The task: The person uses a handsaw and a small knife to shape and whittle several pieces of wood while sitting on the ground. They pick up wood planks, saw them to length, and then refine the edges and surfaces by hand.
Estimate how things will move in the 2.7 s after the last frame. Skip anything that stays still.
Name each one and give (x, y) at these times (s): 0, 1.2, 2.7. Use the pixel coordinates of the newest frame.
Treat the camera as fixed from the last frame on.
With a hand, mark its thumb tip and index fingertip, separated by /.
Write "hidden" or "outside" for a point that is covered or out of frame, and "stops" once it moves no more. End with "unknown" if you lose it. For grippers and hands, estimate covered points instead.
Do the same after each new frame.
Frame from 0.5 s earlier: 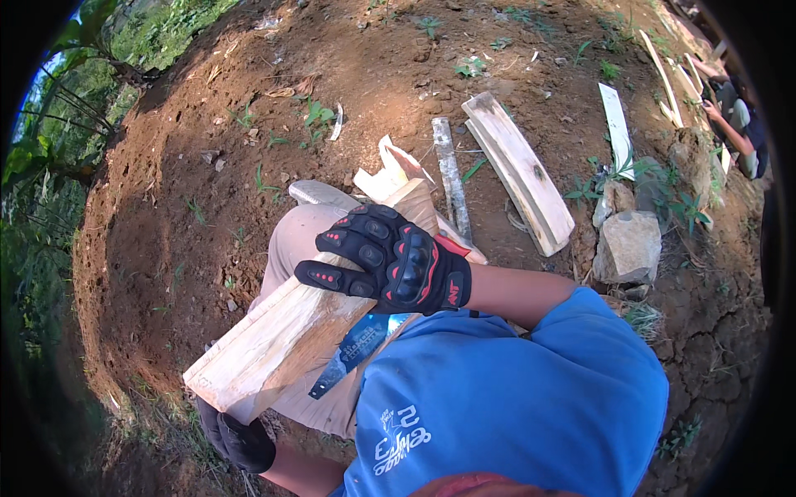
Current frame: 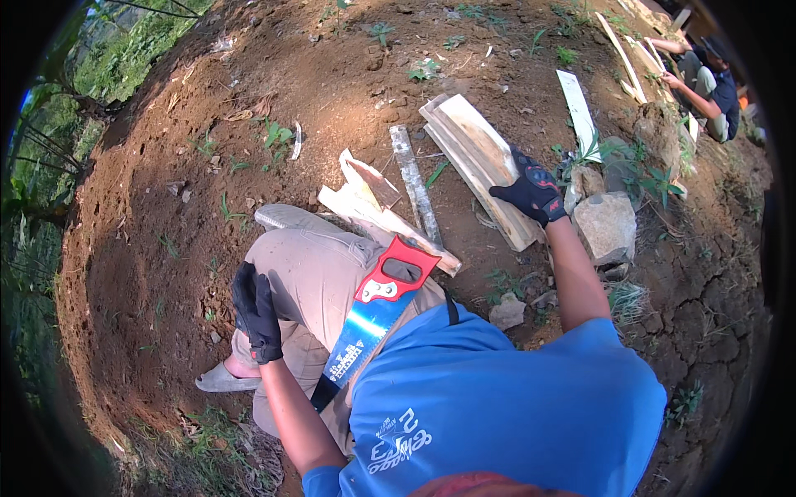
thin whitish wooden plank: (580, 116) (577, 106) (192, 401)
left hand: (259, 281)/(247, 267) (266, 285)/(242, 269) (225, 369)/(216, 359)
right hand: (494, 185)/(515, 139) (583, 145)/(590, 145) (231, 340)/(227, 355)

